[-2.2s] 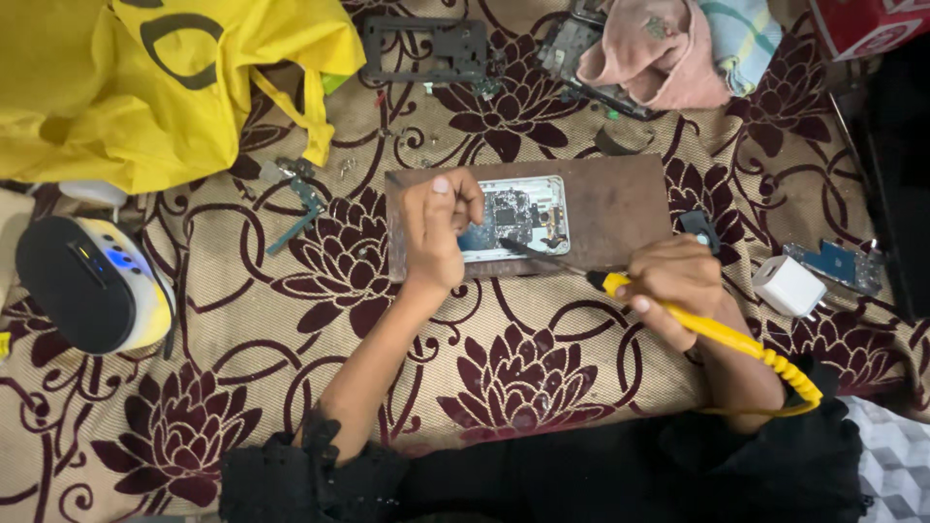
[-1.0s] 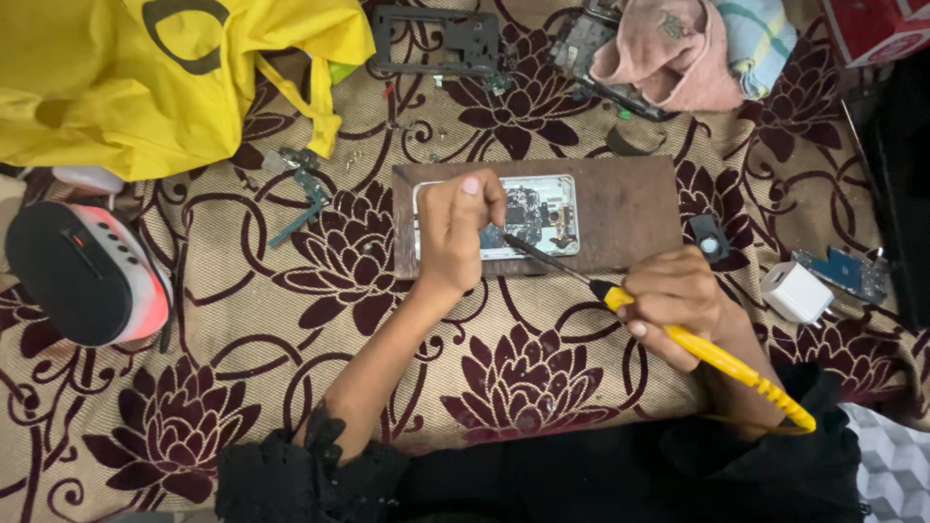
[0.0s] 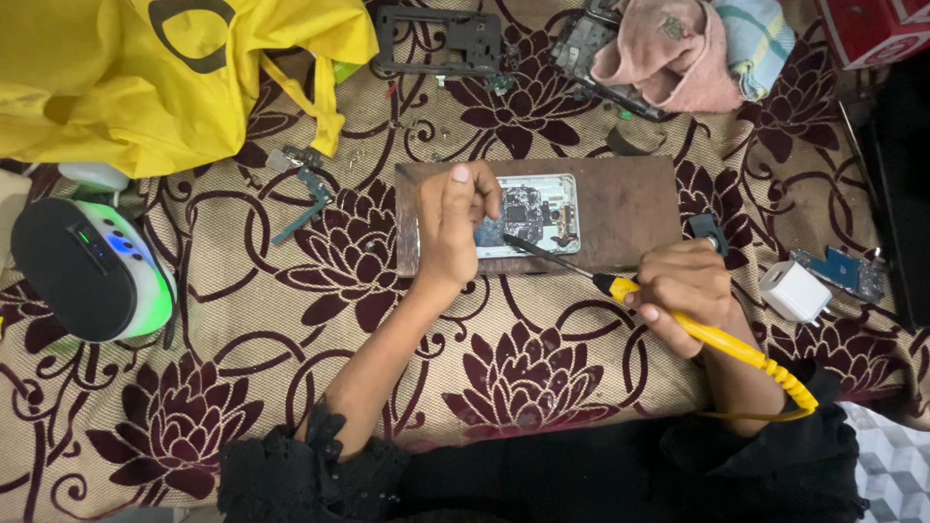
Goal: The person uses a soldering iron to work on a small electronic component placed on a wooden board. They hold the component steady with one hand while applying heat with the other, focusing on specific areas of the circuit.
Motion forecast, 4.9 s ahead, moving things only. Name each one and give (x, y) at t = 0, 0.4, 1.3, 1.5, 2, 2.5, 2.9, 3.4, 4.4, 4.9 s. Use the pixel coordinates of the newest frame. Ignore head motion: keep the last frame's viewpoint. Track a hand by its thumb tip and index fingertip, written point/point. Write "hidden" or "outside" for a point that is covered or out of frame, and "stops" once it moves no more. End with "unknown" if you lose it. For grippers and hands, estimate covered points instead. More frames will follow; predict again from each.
yellow soldering iron: (644, 301) (639, 303) (663, 293) (656, 295) (651, 295) (652, 289) (665, 285) (659, 289) (658, 276) (661, 276)
right hand: (647, 304)/(659, 307) (641, 308)/(655, 311) (678, 293)/(678, 299) (662, 298)/(674, 304) (656, 298)/(672, 306) (657, 286)/(672, 295) (677, 279)/(670, 289) (663, 284)/(677, 295) (664, 267)/(677, 280) (669, 268)/(677, 282)

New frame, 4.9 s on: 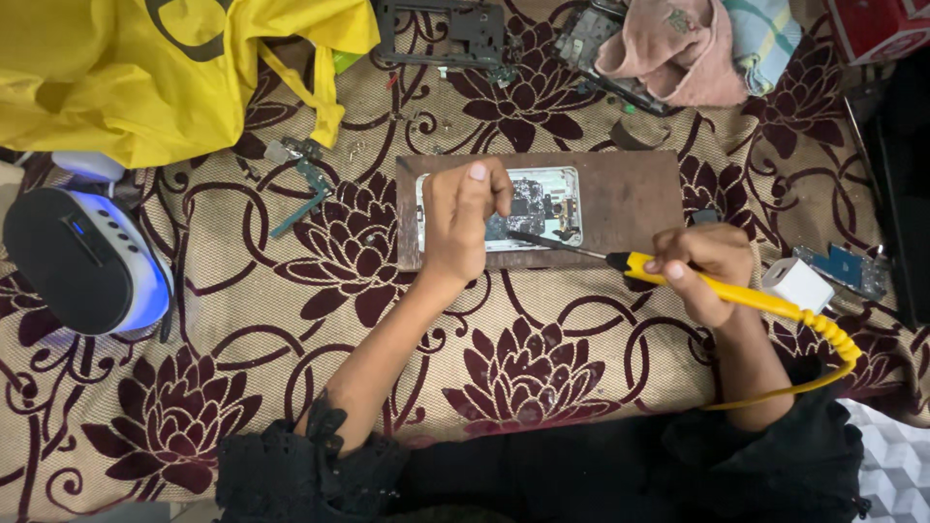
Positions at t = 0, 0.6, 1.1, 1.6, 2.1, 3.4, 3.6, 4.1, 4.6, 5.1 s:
yellow soldering iron: (663, 272) (659, 274) (653, 285) (643, 293) (668, 273) (651, 307) (645, 308) (667, 289) (669, 288) (679, 287)
right hand: (672, 263)/(679, 278) (664, 265)/(676, 279) (651, 281)/(674, 300) (647, 295)/(654, 302) (675, 268)/(685, 283) (652, 310)/(673, 320) (653, 318)/(664, 318) (673, 287)/(681, 298) (675, 285)/(690, 294) (687, 280)/(701, 299)

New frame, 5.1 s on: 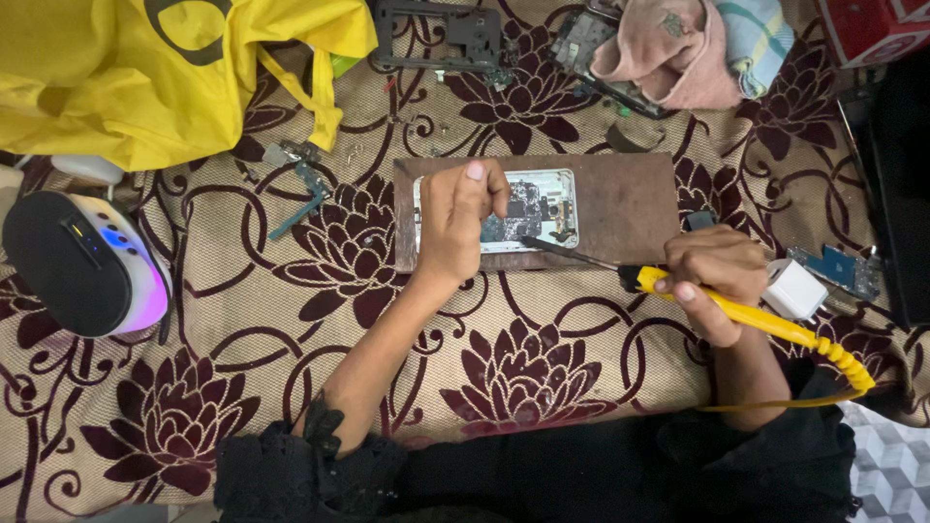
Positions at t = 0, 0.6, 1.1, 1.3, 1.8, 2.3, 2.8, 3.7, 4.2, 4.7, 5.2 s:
yellow soldering iron: (673, 288) (673, 287) (671, 289) (674, 289) (673, 289) (681, 275) (699, 265) (685, 286) (705, 282) (689, 281) (684, 285)
left hand: (471, 167)/(501, 211) (477, 165)/(502, 209) (476, 167)/(503, 211) (477, 168)/(504, 212) (480, 167)/(504, 213) (479, 172)/(506, 212) (480, 170)/(505, 211) (485, 172)/(508, 216) stops
right hand: (681, 281)/(694, 299) (682, 289)/(695, 297) (682, 292)/(697, 301) (682, 291)/(697, 300) (681, 288)/(695, 296) (688, 260)/(699, 278) (717, 251)/(715, 268) (690, 282)/(706, 296) (719, 284)/(711, 289) (692, 280)/(703, 287) (690, 287)/(710, 296)

